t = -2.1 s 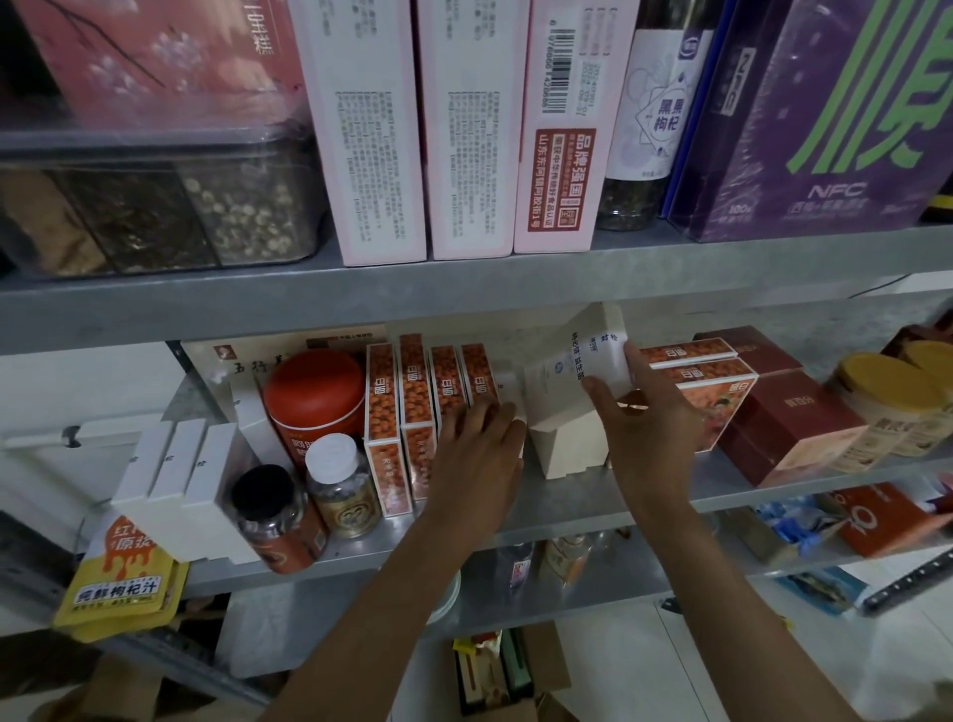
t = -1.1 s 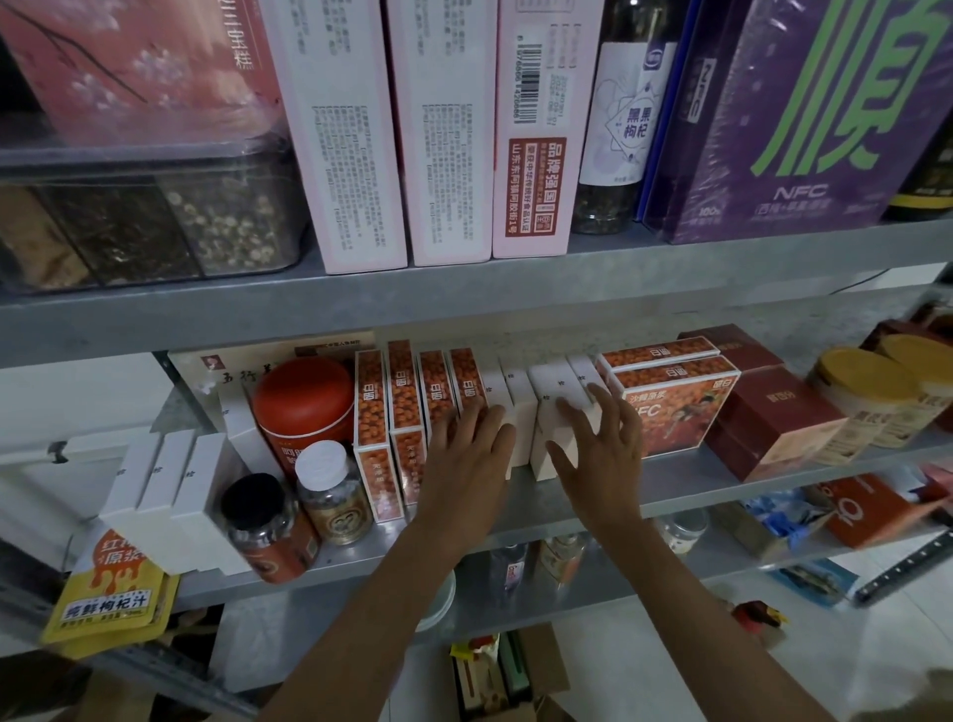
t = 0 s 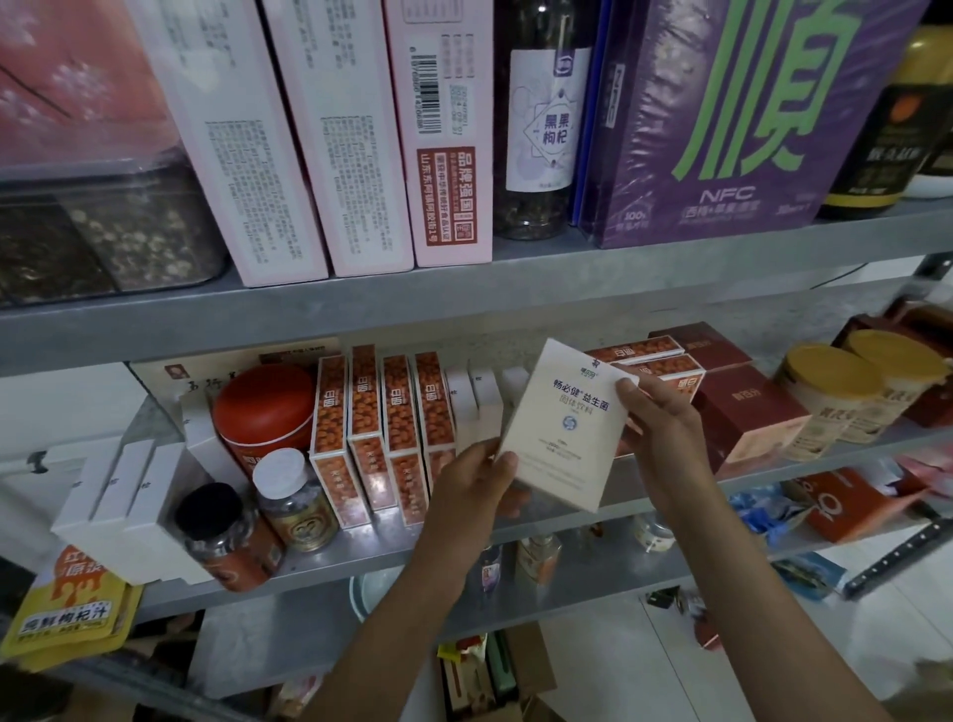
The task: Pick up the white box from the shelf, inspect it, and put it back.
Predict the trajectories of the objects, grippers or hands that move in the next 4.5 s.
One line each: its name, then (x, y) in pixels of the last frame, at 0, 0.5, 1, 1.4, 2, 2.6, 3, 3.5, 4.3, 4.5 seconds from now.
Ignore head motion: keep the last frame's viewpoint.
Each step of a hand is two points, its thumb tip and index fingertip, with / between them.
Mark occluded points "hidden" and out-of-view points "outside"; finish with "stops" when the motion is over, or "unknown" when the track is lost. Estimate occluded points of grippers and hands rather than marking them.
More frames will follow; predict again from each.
white probiotic drink box: (567, 424) (628, 421) (640, 407) (628, 399) (619, 392) (624, 377) (609, 368) (553, 377) (509, 397) (539, 377)
white probiotic drink box: (514, 387) (514, 387) (514, 387) (514, 387) (514, 387) (514, 387) (514, 387) (514, 387) (514, 387) (539, 406)
left hand: (515, 449)/(526, 449) (555, 458)/(571, 463) (632, 456)/(585, 402) (600, 440)/(581, 427) (543, 408)/(528, 383) (562, 404)/(547, 397) (504, 420)/(500, 390) (483, 490)/(487, 446) (479, 488)/(488, 459) (487, 461)/(501, 433)
right hand: (617, 385)/(607, 379) (676, 360)/(602, 346) (645, 358)/(587, 354) (613, 387)/(607, 355) (644, 377)/(625, 364) (622, 387)/(630, 342) (623, 379)/(646, 340) (556, 384)/(583, 346) (520, 437)/(538, 378) (528, 450)/(549, 411)

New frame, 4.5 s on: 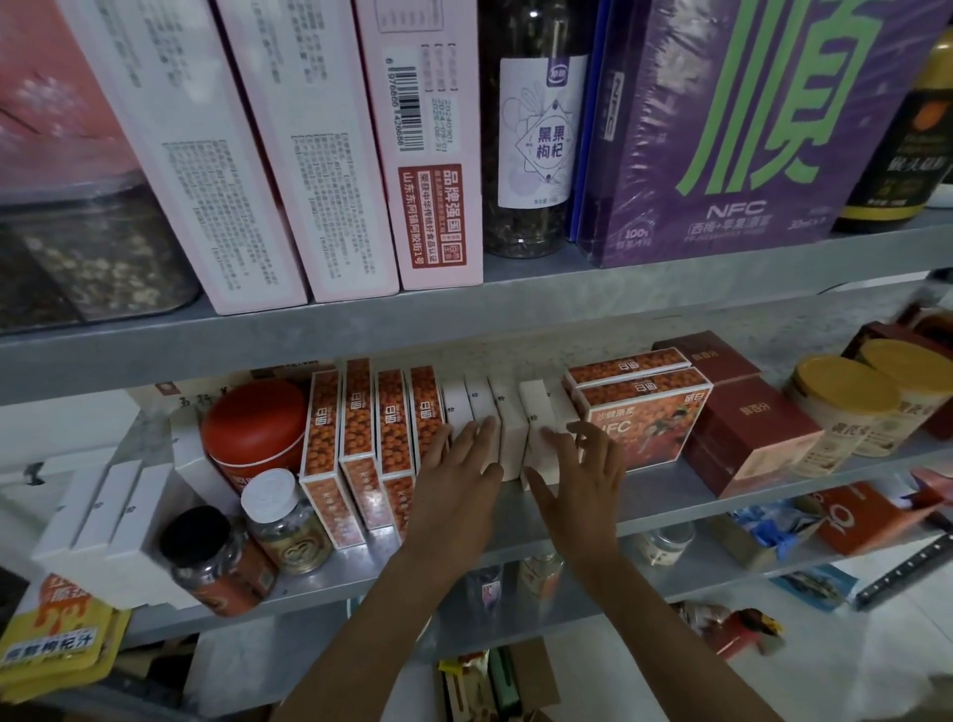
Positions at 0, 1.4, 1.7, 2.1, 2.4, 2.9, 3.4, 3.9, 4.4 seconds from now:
white probiotic drink box: (539, 424) (681, 418) (663, 418) (627, 393) (615, 402) (615, 401) (598, 400) (599, 361) (569, 378)
left hand: (484, 482)/(499, 451) (601, 479)/(600, 469) (599, 444)/(591, 424) (607, 447)/(593, 402) (542, 420)/(544, 396) (617, 477)/(563, 379) (496, 395)/(536, 390) (535, 442)/(526, 383) (506, 489)/(501, 418)
right hand: (528, 468)/(549, 429) (689, 341)/(625, 344) (669, 352)/(581, 362) (662, 326)/(605, 334) (620, 395)/(622, 359) (669, 364)/(638, 358) (630, 409)/(620, 334) (624, 371)/(652, 332) (579, 379)/(607, 327)

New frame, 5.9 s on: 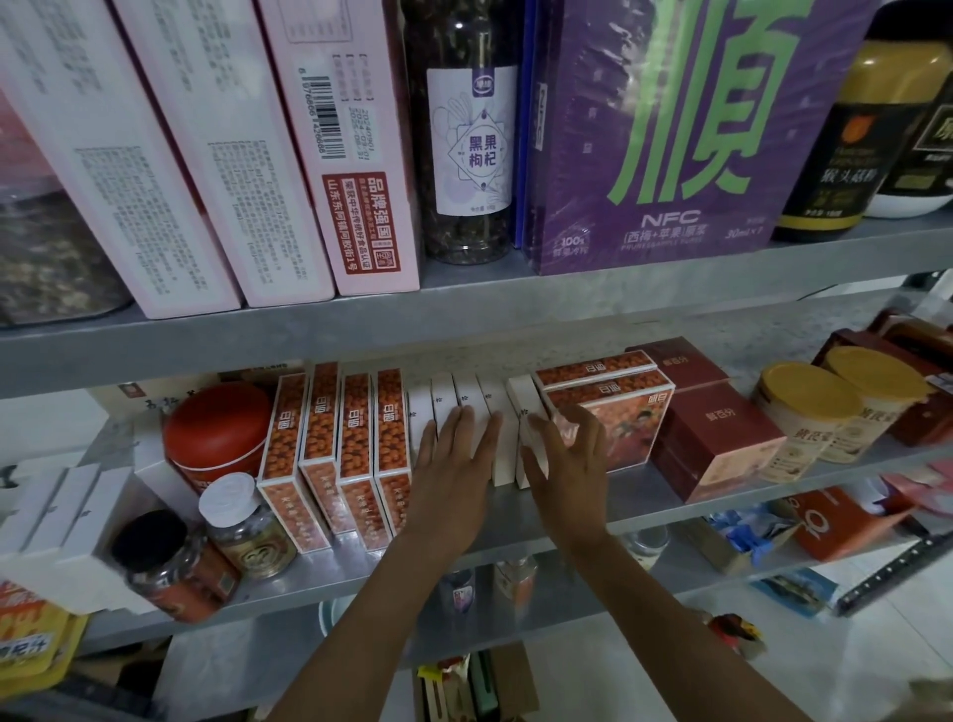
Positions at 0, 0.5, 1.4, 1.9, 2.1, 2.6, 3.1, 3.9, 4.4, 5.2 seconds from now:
white probiotic drink box: (527, 420) (535, 424) (578, 449) (590, 461) (584, 462) (577, 427) (566, 429) (586, 465) (597, 379) (515, 421)
left hand: (476, 468)/(493, 398) (474, 467)/(494, 398) (540, 455)/(529, 427) (533, 460)/(555, 466) (563, 462)/(550, 459) (565, 478)/(538, 426) (561, 458)/(505, 404) (562, 478)/(558, 482) (497, 443)/(511, 384) (487, 454)/(509, 382)
right hand: (526, 444)/(534, 414) (526, 455)/(557, 428) (601, 408)/(589, 407) (634, 412)/(554, 411) (611, 401)/(551, 409) (619, 380)/(571, 395) (604, 411)/(606, 395) (637, 442)/(626, 409) (635, 374)/(654, 375) (531, 405)/(524, 393)

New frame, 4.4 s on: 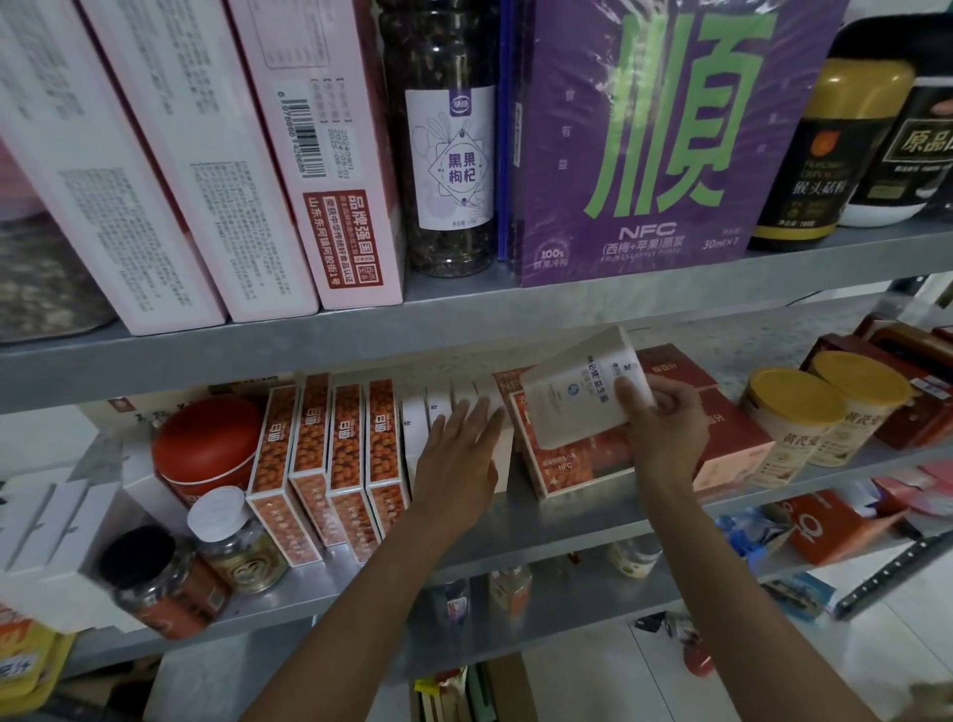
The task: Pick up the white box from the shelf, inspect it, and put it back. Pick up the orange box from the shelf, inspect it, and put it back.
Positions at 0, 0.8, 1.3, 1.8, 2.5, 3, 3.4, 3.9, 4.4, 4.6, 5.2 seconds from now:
white probiotic drink box: (585, 387) (507, 429) (553, 419) stops
orange NFC juice box: (581, 447) (581, 447) (634, 427) (746, 438) (934, 490) outside outside outside outside outside outside
left hand: (488, 452)/(501, 393) (478, 463)/(499, 391) (473, 464)/(509, 395) (476, 473)/(494, 397) (603, 490)/(572, 445) (575, 495)/(555, 498) (599, 478)/(607, 493) (611, 477)/(627, 485) (695, 550)/(641, 454) (633, 551)/(659, 455) (784, 553)/(717, 481)
right hand: (622, 382)/(641, 382) (522, 414)/(515, 401) (570, 474)/(564, 371) (585, 496)/(574, 381) (631, 492)/(618, 436) (681, 453)/(699, 392) (711, 478)/(686, 463) (739, 457)/(682, 446) (741, 443)/(690, 436) (763, 420)/(710, 436) (816, 378)/(755, 388)

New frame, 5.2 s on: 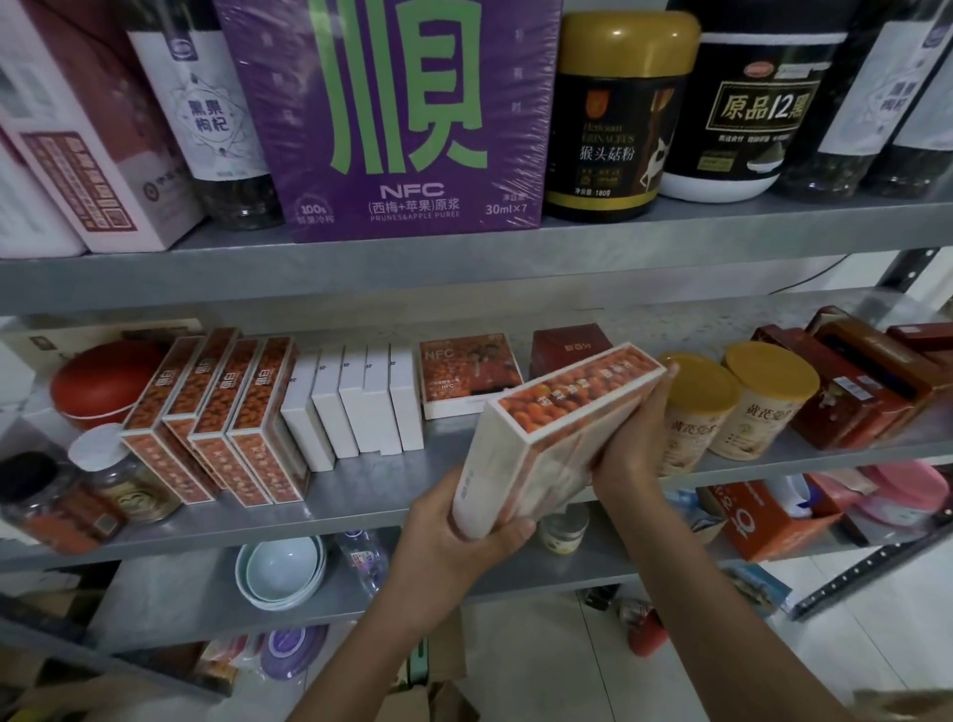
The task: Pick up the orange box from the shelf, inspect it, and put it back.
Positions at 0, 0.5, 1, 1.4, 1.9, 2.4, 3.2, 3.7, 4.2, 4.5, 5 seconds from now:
orange NFC juice box: (554, 439) (481, 455) (474, 415) (495, 405) (513, 395) (489, 417) (458, 445) (408, 447) (361, 446) (350, 445) (349, 446)
orange NFC juice box: (469, 372) (469, 372) (469, 372) (469, 372) (469, 372) (469, 372) (469, 372) (469, 372) (469, 370) (480, 390) (487, 438)
left hand: (543, 524)/(512, 452) (445, 463)/(438, 424) (435, 421)/(439, 392) (495, 465)/(446, 375) (521, 526)/(495, 415) (460, 501)/(451, 448) (464, 471)/(459, 404) (383, 469)/(405, 400) (329, 471)/(357, 399) (323, 465)/(349, 396) (327, 458)/(350, 394)
right hand: (660, 361)/(603, 367) (538, 391)/(521, 412) (532, 417)/(523, 397) (547, 394)/(539, 385) (521, 394)/(554, 370) (528, 417)/(533, 331) (476, 444)/(485, 398) (481, 372)/(481, 378) (473, 435)/(467, 387) (474, 499)/(482, 444) (468, 517)/(483, 471)

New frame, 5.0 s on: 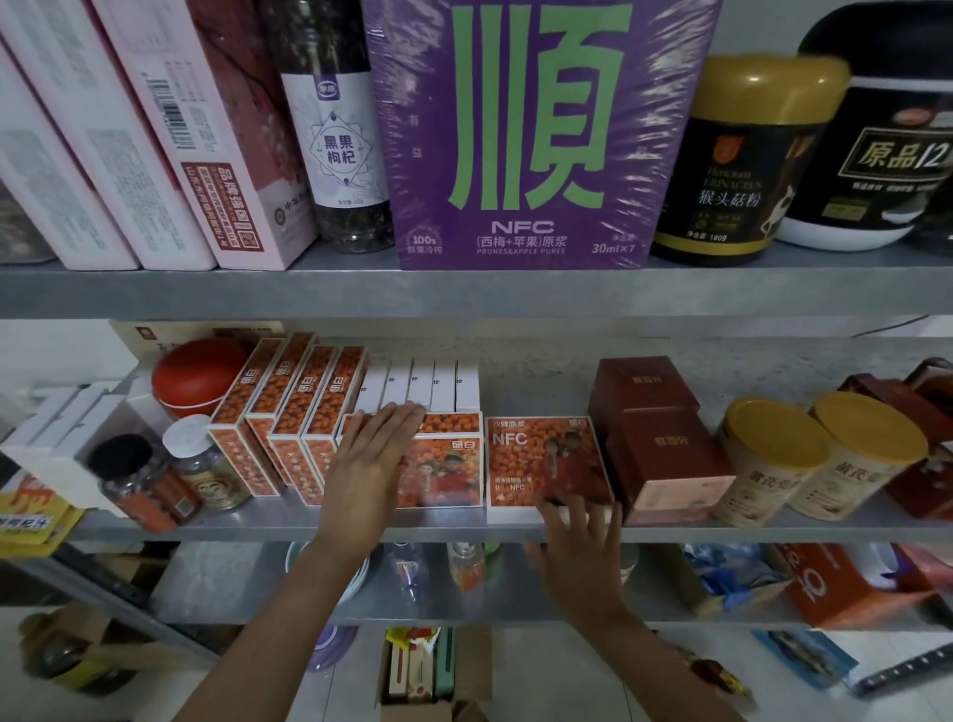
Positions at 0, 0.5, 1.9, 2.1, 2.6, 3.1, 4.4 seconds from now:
orange NFC juice box: (546, 466) (547, 483) (575, 475) (600, 460) (659, 461) (716, 477) outside
left hand: (390, 469)/(418, 409) (390, 472)/(417, 411) (426, 455)/(414, 403) (433, 441)/(429, 407) (525, 461)/(532, 447) (598, 490)/(568, 420) (562, 589)/(522, 527)
right hand: (521, 543)/(540, 498) (560, 511)/(568, 490) (622, 500)/(630, 498) (641, 498)/(643, 489) (682, 496)/(649, 485) (701, 475)/(682, 457) (678, 408)/(622, 483)

